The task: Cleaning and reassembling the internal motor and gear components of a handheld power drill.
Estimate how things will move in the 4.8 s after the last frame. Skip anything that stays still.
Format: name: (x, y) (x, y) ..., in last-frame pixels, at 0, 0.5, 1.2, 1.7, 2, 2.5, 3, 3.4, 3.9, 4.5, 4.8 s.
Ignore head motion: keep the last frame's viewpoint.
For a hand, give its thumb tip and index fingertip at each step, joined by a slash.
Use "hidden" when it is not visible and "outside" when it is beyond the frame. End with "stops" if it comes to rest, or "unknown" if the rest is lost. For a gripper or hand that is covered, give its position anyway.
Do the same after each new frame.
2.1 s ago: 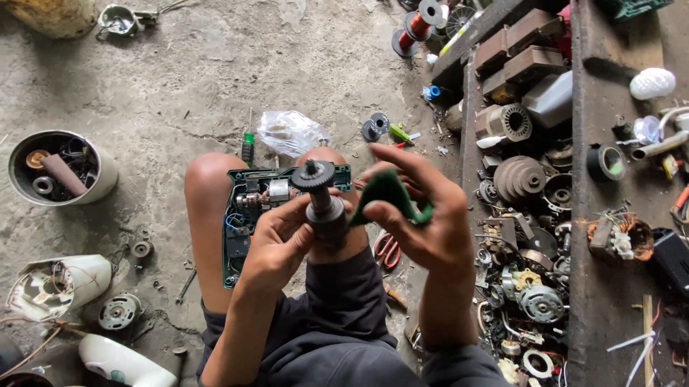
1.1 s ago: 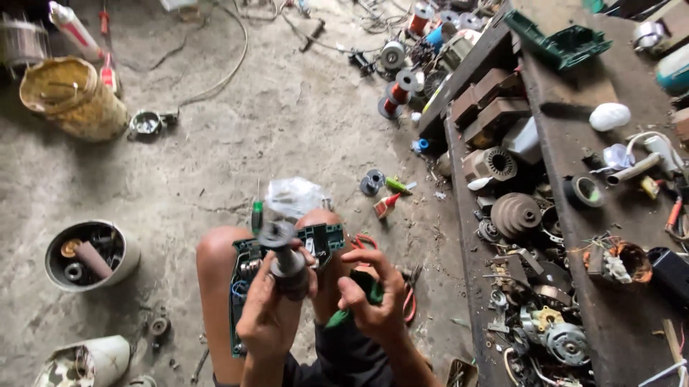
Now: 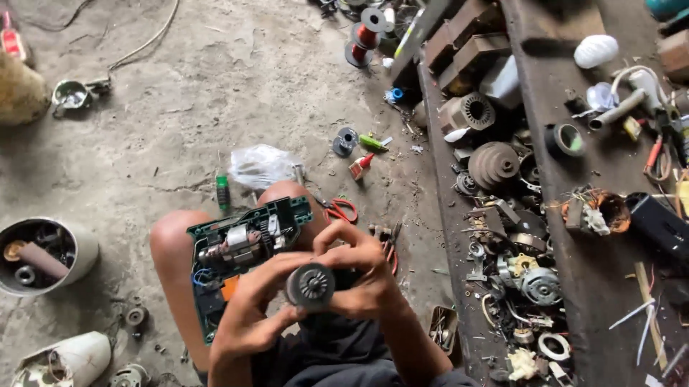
metal spindle shaft with gear: (311, 288) (306, 279) (300, 270) (301, 287) (306, 291) (296, 289) (277, 262) (287, 260) (285, 266) (298, 248) (303, 246)
green scouring pad: (344, 277) (341, 271) (336, 267) (338, 283) (335, 308) (333, 289) (294, 290) (306, 285) (310, 272) (331, 253) (327, 271)
left hand: (309, 312)/(310, 262) (314, 297)/(292, 267) (296, 308)/(297, 254) (308, 319)/(288, 280) (289, 339)/(297, 282) (269, 342)/(275, 290) (268, 293)/(261, 251) (248, 283)/(276, 243) (257, 269)/(285, 256) (265, 272)/(289, 251) (267, 262)/(294, 270)
right hand: (312, 297)/(311, 274) (305, 296)/(308, 269) (299, 287)/(299, 266) (294, 306)/(300, 280) (308, 311)/(307, 278) (310, 291)/(311, 260) (273, 274)/(278, 242) (290, 269)/(289, 245) (276, 281)/(276, 258) (295, 262)/(296, 241) (301, 256)/(299, 238)

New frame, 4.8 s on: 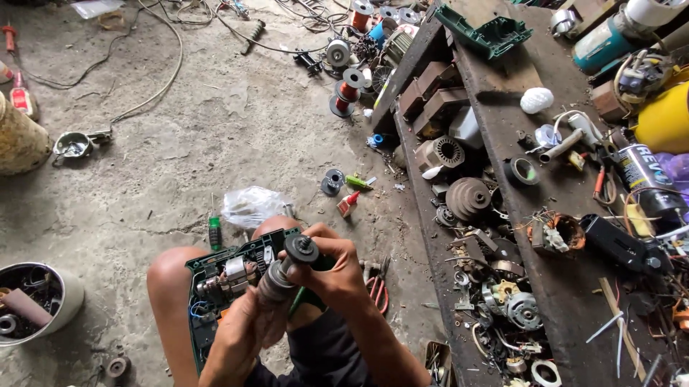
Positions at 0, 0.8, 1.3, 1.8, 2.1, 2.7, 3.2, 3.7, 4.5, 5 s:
metal spindle shaft with gear: (286, 267) (291, 273) (288, 270) (287, 275) (283, 276) (288, 275) (252, 289) (231, 285) (234, 277) (254, 292)
green scouring pad: (310, 286) (312, 280) (317, 275) (319, 274) (319, 276) (320, 277) (288, 287) (310, 268) (258, 264) (302, 228)
left hand: (253, 286)/(280, 293) (263, 291)/(291, 285) (255, 292)/(286, 277) (253, 291)/(288, 278) (248, 296)/(281, 274) (258, 299)/(291, 281) (254, 324)/(259, 268) (207, 292)/(246, 270) (212, 283)/(235, 258) (237, 297)/(257, 276)
right hand: (285, 273)/(282, 257) (283, 280)/(283, 266) (284, 279)/(282, 262) (283, 286)/(283, 267) (280, 290)/(282, 270) (282, 286)/(283, 268) (254, 293)/(250, 286) (307, 258)/(314, 227) (273, 296)/(268, 286) (331, 246)/(325, 233)

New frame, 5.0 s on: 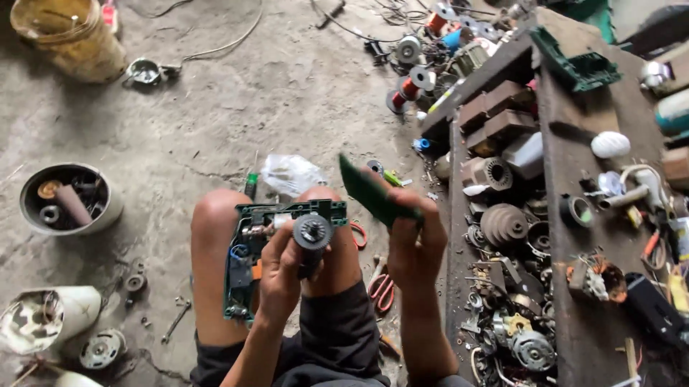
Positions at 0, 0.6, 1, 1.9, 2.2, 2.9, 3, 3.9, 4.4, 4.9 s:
metal spindle shaft with gear: (311, 242) (311, 249) (310, 246) (279, 227) (318, 251) (389, 244) (398, 250) (366, 207) (317, 210) (304, 205)
green scouring pad: (374, 195) (329, 252) (327, 228) (391, 239) (352, 281) (365, 285) (375, 293) (364, 249) (317, 243) (312, 241)
green drill housing half with motor and switch: (258, 247) (258, 247) (258, 247) (258, 247) (258, 247) (263, 236) (263, 238) (222, 251) (202, 267) (232, 260)
motor armature with fan and bearing plate: (269, 227) (269, 227) (269, 227) (269, 227) hidden hidden hidden (228, 225) (208, 248) (232, 220)
left hand: (297, 242)/(316, 229) (315, 255)/(317, 237) (316, 257)/(319, 240) (277, 230)/(287, 222) (278, 249)/(298, 217) (281, 278)/(316, 196) (279, 253)/(311, 199) (235, 250)/(235, 198) (219, 268)/(208, 216) (256, 249)/(237, 188)
right hand: (396, 218)/(394, 205) (316, 267)/(315, 234) (319, 264)/(318, 237) (371, 240)/(368, 229) (328, 288)/(324, 237) (362, 268)/(367, 242) (370, 273)/(376, 247) (346, 228)/(353, 207) (301, 219)/(310, 205) (291, 218)/(305, 206)

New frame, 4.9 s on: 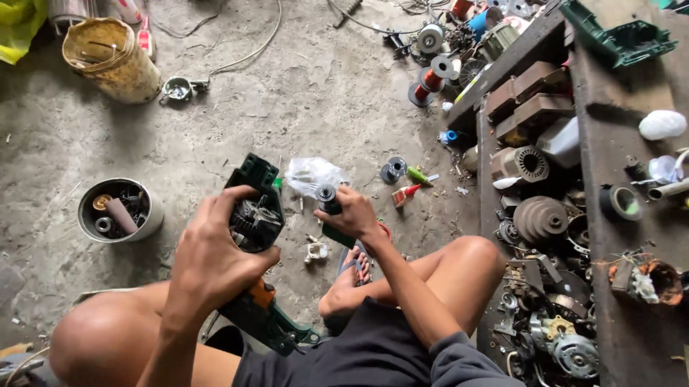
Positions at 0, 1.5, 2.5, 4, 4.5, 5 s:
metal spindle shaft with gear: (328, 198) (311, 216) hidden hidden hidden hidden
green scouring pad: (338, 233) hidden (360, 231) (378, 196) (368, 202) (372, 209)
green drill housing half with motor and switch: (258, 258) (252, 191) (314, 208) stops
motor armature with fan and bearing plate: (256, 218) (250, 173) (305, 174) (311, 177) (310, 186) (313, 183)
left hand: (277, 250)/(255, 189) (265, 207)/(241, 176) (331, 198)/(302, 167) (287, 198)/(343, 174) (308, 230)/(333, 202) (301, 226)/(326, 199)
right hand: (317, 211)/(330, 199) (320, 217)/(321, 217) (332, 195)/(334, 217) (351, 214)/(351, 187) (332, 197)/(328, 180) (338, 190)/(332, 180)

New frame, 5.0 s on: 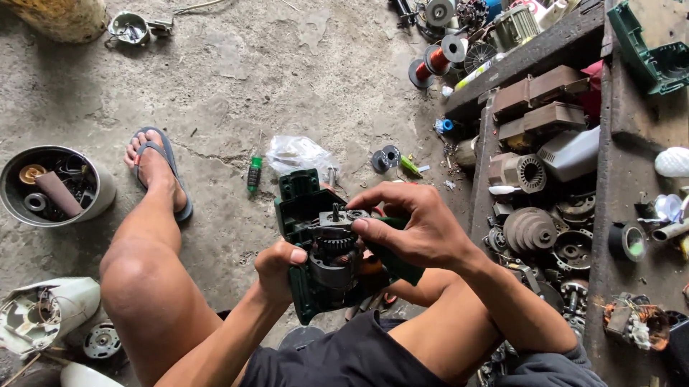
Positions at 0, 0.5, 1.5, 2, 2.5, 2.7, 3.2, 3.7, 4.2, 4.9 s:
green scouring pad: (396, 256) (403, 256) (419, 261) (426, 263) (423, 260) (414, 260) (408, 262) (408, 254) (400, 247) (400, 228)
green drill housing half with motor and switch: (328, 256) (329, 254) (344, 261) (342, 261) (344, 259) (344, 256) (339, 256) (340, 263) (348, 259) (349, 259)
motor armature with fan and bearing plate: (336, 236) (341, 236) (348, 249) (350, 246) (352, 242) (352, 241) (348, 248) (351, 244) (346, 226) (354, 203)
left hand: (300, 258)/(332, 223) (315, 260)/(336, 229) (334, 274)/(349, 230) (336, 275)/(351, 240) (337, 266)/(349, 233) (333, 259)/(349, 230) (323, 265)/(340, 241) (326, 270)/(348, 243) (325, 253)/(338, 240) (319, 243)/(340, 235)
right hand: (355, 226)/(347, 210) (366, 224)/(351, 210) (366, 241)/(344, 220) (356, 236)/(353, 219) (354, 246)/(350, 218) (355, 237)/(348, 216) (353, 235)/(343, 214) (362, 228)/(348, 207) (354, 203)/(340, 192) (375, 162)/(360, 158)

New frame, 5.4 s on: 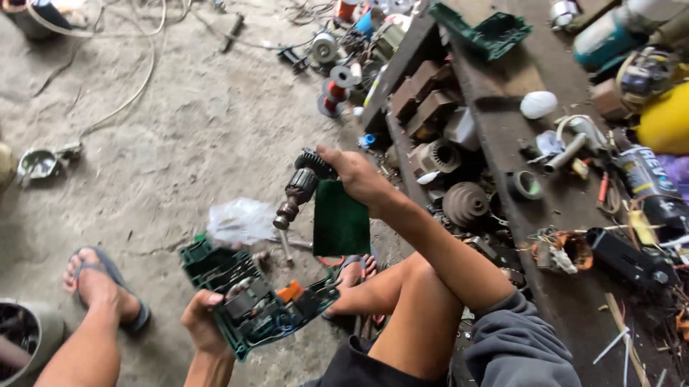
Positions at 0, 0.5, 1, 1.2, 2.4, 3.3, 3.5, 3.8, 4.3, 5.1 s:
green scouring pad: (341, 218) (347, 208) (322, 246) (320, 248) (307, 247) (312, 243) (306, 248) (302, 268) (310, 267) (303, 265)
green drill housing half with motor and switch: (253, 301) (236, 297) (228, 317) (229, 325) (212, 297) (188, 284) stops
motor armature with fan and bearing plate: (303, 186) (313, 169) (285, 228) (283, 230) (271, 236) (271, 232) (261, 242) (248, 257) (223, 292) (194, 329)
left hand: (217, 297)/(232, 271) (200, 286)/(216, 278) (207, 315)/(212, 312) (208, 320)/(212, 317) (193, 293)/(191, 296) (191, 235)/(190, 229) (205, 206)/(263, 198) (222, 217)/(258, 211) (191, 259)/(229, 254) (204, 343)/(210, 303)
right hand: (321, 149)/(311, 172) (337, 136)/(328, 163) (289, 194)/(285, 195) (282, 214)/(281, 202) (273, 225)/(268, 205) (272, 217)/(269, 202) (261, 218)/(255, 208) (250, 229)/(235, 214) (281, 185)/(256, 214) (293, 184)/(277, 213)

